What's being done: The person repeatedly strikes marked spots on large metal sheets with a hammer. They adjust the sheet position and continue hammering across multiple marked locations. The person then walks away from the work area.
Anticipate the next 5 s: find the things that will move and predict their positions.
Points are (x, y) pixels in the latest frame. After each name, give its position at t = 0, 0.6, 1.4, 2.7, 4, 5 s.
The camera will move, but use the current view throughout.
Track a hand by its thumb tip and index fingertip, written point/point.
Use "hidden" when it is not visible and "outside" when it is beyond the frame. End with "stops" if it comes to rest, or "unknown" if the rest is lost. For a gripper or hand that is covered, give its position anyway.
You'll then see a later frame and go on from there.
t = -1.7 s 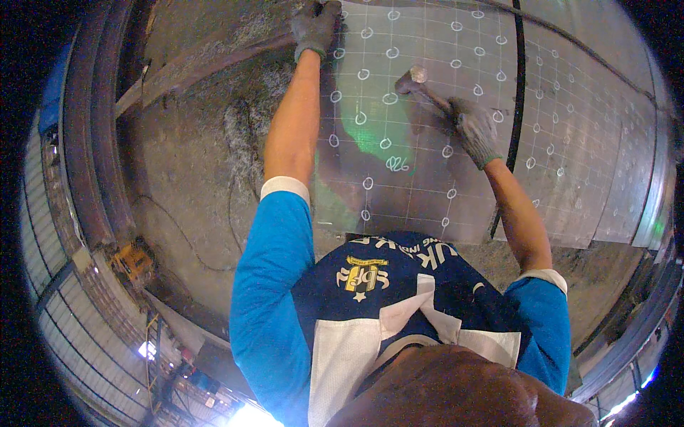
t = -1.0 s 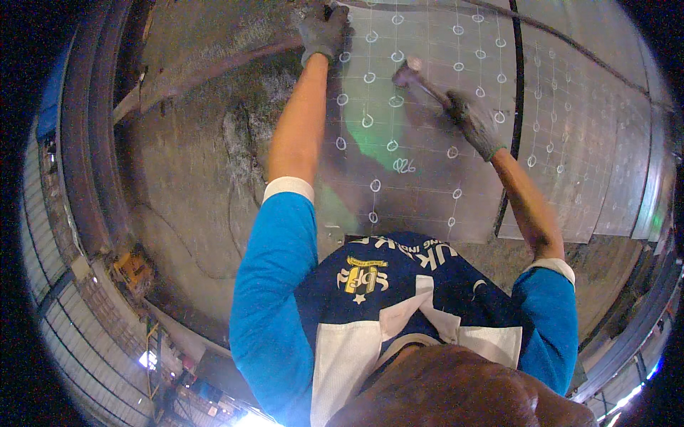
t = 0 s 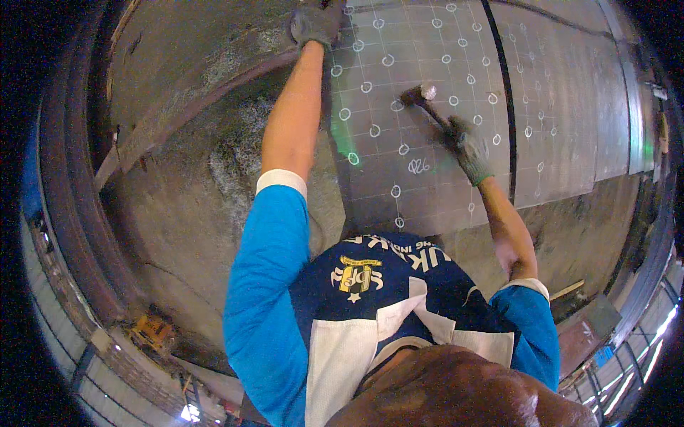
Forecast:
steel hammer with dark handle: (427, 107) (424, 106) (424, 107) (448, 111) (449, 110) (463, 105)
left hand: outside outside outside (370, 9)/(363, 9) (379, 11)/(368, 9) (382, 15)/(377, 13)
right hand: (446, 132)/(451, 118) (444, 135)/(448, 124) (445, 133)/(448, 123) (467, 139)/(471, 124) (470, 136)/(470, 123) (476, 136)/(467, 143)

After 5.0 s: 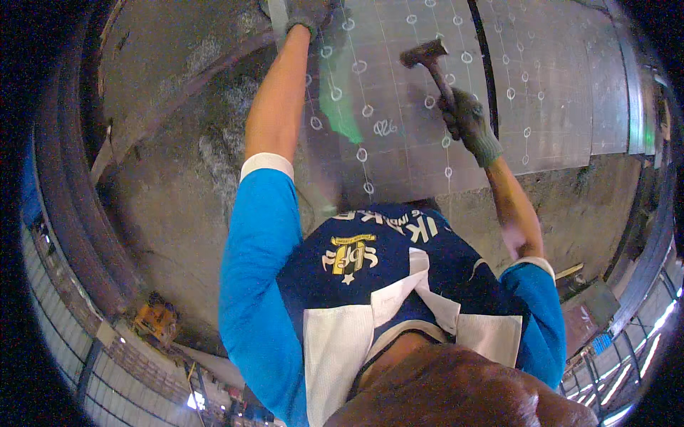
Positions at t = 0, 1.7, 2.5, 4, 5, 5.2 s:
steel hammer with dark handle: (433, 67) (460, 135) (459, 115) (471, 76) (482, 19) (477, 33)
right hand: (448, 99)/(440, 108) (473, 161)/(474, 149) (472, 138)/(474, 128) (496, 99)/(490, 87) (503, 56)/(503, 45) (514, 4)/outside

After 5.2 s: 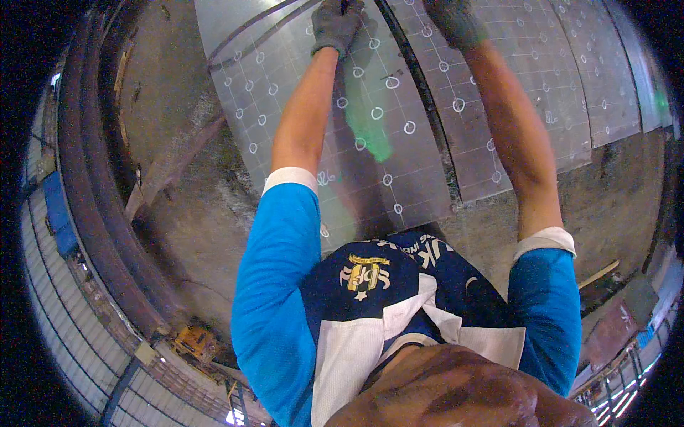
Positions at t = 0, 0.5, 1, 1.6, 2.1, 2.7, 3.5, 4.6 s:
steel hammer with dark handle: (400, 47) (402, 88) (396, 113) (395, 114) (360, 67) (356, 39) (401, 122) hidden
small steel center punch: (344, 5) (307, 8) (287, 25) (288, 25) (291, 23) (289, 25) (318, 26) (328, 23)
left hand: (356, 4)/outside (323, 4)/(325, 4) (303, 20)/(307, 25) (303, 21)/(304, 26) (301, 22)/(301, 24) (304, 29)/(298, 28) (333, 29)/(328, 28) (342, 24)/(334, 25)
right hand: outside (433, 107)/(433, 98) (427, 121)/(426, 117) (427, 120)/(426, 117) (394, 82)/(396, 81) (390, 54)/(398, 62) (434, 132)/(432, 126) outside

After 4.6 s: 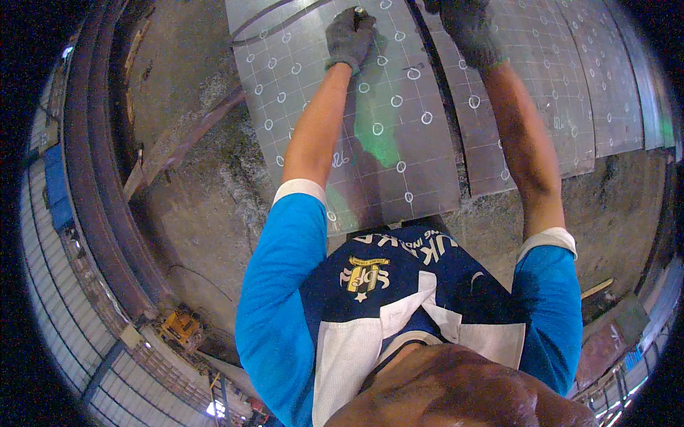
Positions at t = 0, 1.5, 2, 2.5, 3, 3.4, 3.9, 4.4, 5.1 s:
steel hammer with dark handle: hidden (427, 53) (438, 110) (434, 110) (437, 110) (438, 107) (438, 102) (426, 128) (426, 128)
small steel center punch: (358, 14) (340, 15) (379, 18) (380, 21) (386, 22) (391, 23) (354, 22) (331, 39) (334, 37)
left hand: (371, 16)/(363, 16) (357, 18)/(352, 20) (398, 24)/(392, 21) (396, 27)/(394, 27) (401, 27)/(394, 22) (398, 30)/(390, 19) (372, 28)/(366, 23) (348, 41)/(341, 38) (348, 40)/(343, 40)
right hand: outside (452, 83)/(452, 74) (469, 131)/(464, 118) (466, 132)/(462, 122) (469, 131)/(465, 121) (463, 55)/(461, 45) (467, 126)/(464, 114) (459, 142)/(453, 130) (458, 139)/(453, 128)

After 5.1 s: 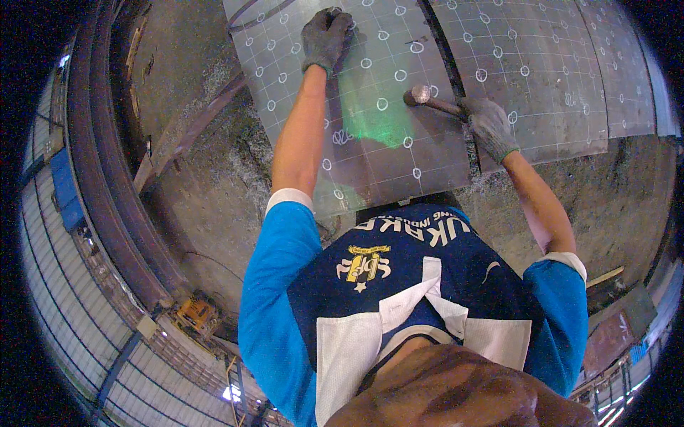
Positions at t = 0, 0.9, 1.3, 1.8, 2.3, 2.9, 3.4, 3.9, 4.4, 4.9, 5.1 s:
steel hammer with dark handle: (434, 102) outside (437, 85) (437, 110) (436, 111) (415, 26) (439, 60) (450, 118) (444, 115) (451, 77) (454, 85)
small steel center punch: (333, 14) (350, 9) (311, 22) (364, 22) (365, 23) (368, 25) (364, 22) (399, 29) (400, 31) (404, 31) (407, 33)
left hand: (348, 16)/(343, 16) (363, 16)/(352, 10) (329, 22)/(329, 19) (379, 30)/(369, 25) (380, 28)/(374, 28) (385, 30)/(372, 24) (380, 23)/(368, 18) (417, 38)/(409, 36) stops
right hand: (467, 114)/(462, 103) (402, 6)/(408, 8) (466, 105)/(466, 101) (470, 134)/(467, 115) (465, 129)/(466, 115) (456, 65)/(449, 52) (467, 83)/(463, 78) (483, 139)/(481, 127) (474, 142)/(476, 132) (479, 108)/(477, 91) (486, 61)/(480, 50)

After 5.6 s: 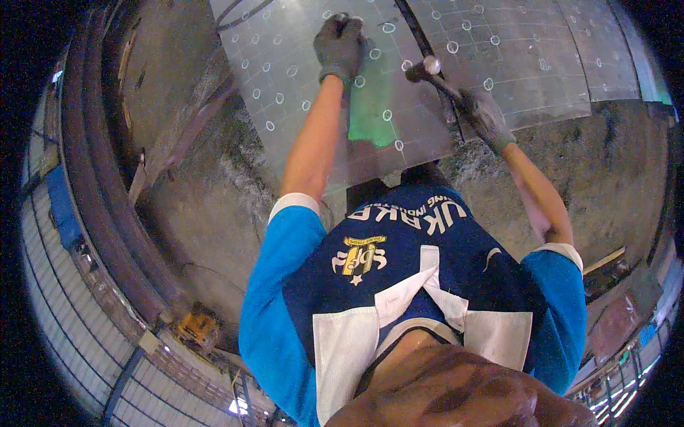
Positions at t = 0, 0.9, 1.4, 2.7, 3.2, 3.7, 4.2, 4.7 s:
steel hammer with dark handle: (436, 80) (428, 98) (423, 92) (435, 93) (433, 91) (433, 90) (445, 86) (457, 83)
small steel center punch: (341, 20) (325, 37) (327, 36) (357, 44) (357, 43) (357, 43) (370, 41) (344, 42)
left hand: (359, 26)/(354, 22) (341, 42)/(337, 39) (342, 38)/(338, 38) (373, 48)/(366, 46) (371, 48)/(364, 46) (371, 48)/(362, 46) (381, 50)/(372, 44) (360, 47)/(358, 42)
right hand: (460, 105)/(458, 96) (462, 114)/(457, 102) (455, 110)/(451, 98) (467, 116)/(461, 104) (466, 111)/(461, 99) (460, 110)/(458, 100) (439, 36)/(439, 30) (488, 105)/(483, 94)

